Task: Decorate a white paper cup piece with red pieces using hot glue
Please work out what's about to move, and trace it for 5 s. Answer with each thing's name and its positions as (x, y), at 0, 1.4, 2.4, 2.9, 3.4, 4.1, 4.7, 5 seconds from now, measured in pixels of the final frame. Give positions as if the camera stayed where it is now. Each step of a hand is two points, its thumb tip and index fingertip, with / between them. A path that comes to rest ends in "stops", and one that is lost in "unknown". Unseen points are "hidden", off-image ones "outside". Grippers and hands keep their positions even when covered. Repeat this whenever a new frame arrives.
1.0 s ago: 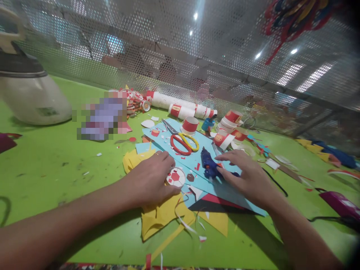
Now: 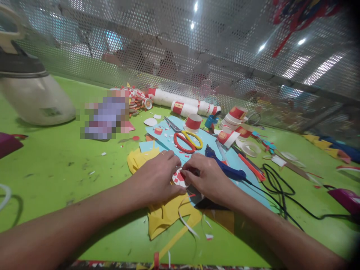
right hand: (186, 171)/(184, 177) (184, 169)/(184, 175) (187, 172)/(181, 176) (187, 173)/(182, 177) (188, 173)/(182, 177) (187, 174)/(182, 178) (188, 174)/(183, 179) (194, 168)/(187, 168)

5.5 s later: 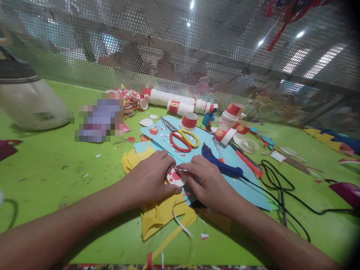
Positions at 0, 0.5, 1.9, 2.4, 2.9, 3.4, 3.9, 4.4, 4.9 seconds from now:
blue hot glue gun: (222, 165) (222, 165) (222, 165) (222, 165) (222, 165) (222, 165) (222, 165) (215, 164) (233, 150)
left hand: (179, 187)/(171, 174) (178, 186)/(170, 176) (177, 187)/(170, 174) (177, 187)/(171, 174) (179, 185)/(172, 169) (175, 185)/(178, 166) (183, 188)/(170, 168) (149, 143)/(152, 140) (174, 176)/(176, 157)
right hand: (184, 173)/(176, 172) (188, 170)/(179, 172) (198, 165)/(182, 163) (198, 162)/(185, 158) (201, 155)/(193, 153) (202, 153)/(194, 151) (210, 150)/(201, 147) (224, 170)/(212, 158) (227, 157)/(223, 144)

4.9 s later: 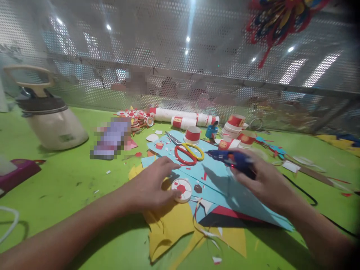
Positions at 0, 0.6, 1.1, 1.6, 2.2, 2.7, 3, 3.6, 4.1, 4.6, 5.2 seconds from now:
blue hot glue gun: (235, 160) (215, 180) (212, 182) (211, 182) (211, 181) (212, 182) (213, 182) (212, 182) (206, 173) (191, 166) (226, 168)
left hand: (179, 190)/(181, 170) (183, 200)/(178, 186) (182, 200)/(177, 188) (184, 201)/(177, 188) (184, 201)/(177, 188) (184, 201)/(176, 188) (184, 202)/(176, 188) (184, 201)/(176, 188) (184, 200)/(176, 189) (186, 199)/(178, 189) (185, 202)/(179, 179)
right hand: (232, 169)/(227, 155) (220, 192)/(208, 174) (216, 192)/(206, 173) (215, 192)/(205, 174) (214, 191)/(206, 178) (215, 191)/(207, 183) (215, 191)/(211, 187) (214, 192)/(209, 188) (208, 178)/(216, 189) (196, 175)/(210, 179) (225, 173)/(221, 156)

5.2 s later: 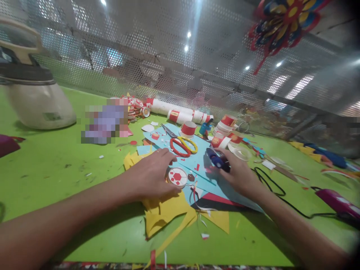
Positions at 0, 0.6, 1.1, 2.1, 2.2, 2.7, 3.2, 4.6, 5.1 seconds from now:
blue hot glue gun: (218, 160) (210, 167) (210, 164) (213, 167) (214, 166) (218, 164) (218, 164) (218, 164) hidden
small red paper piece: hidden (164, 179) (164, 179) hidden hidden hidden (178, 168) (184, 172) (185, 172)
left hand: (180, 187)/(174, 168) (146, 153)/(148, 155) unknown
right hand: (216, 165)/(214, 150) (220, 167)/(214, 151) (208, 165)/(201, 154) (211, 168)/(204, 159) (212, 168)/(205, 159) (204, 169)/(195, 167) (188, 168)/(180, 160) (188, 170)/(183, 158) (190, 173)/(181, 157)

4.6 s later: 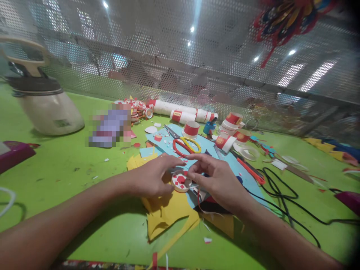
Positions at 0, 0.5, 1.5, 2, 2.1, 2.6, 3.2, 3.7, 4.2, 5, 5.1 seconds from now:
small red paper piece: (186, 175) (187, 175) (181, 181) stops
left hand: (170, 187)/(186, 167) (185, 198)/(189, 162) (183, 194)/(182, 180) (183, 194)/(182, 182) stops
right hand: (189, 174)/(185, 160) (192, 176)/(183, 159) (183, 182)/(176, 152) (182, 182)/(174, 152) (182, 182)/(174, 152) (183, 180)/(174, 154) (181, 180)/(175, 156) (181, 179)/(174, 157) (180, 181)/(173, 156) (179, 180)/(170, 163) (179, 180)/(170, 164)

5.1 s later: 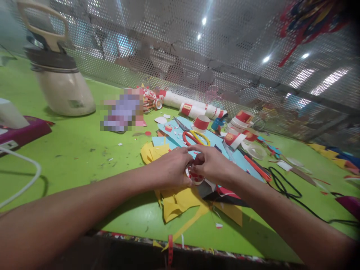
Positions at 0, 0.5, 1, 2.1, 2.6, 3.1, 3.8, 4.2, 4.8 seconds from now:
right hand: (191, 170)/(182, 154) (199, 165)/(192, 156) (205, 174)/(197, 180) (198, 175)/(193, 180) (202, 171)/(196, 177) (197, 173)/(193, 179) (197, 175)/(191, 181) (198, 177)/(192, 181) (201, 175)/(193, 182)

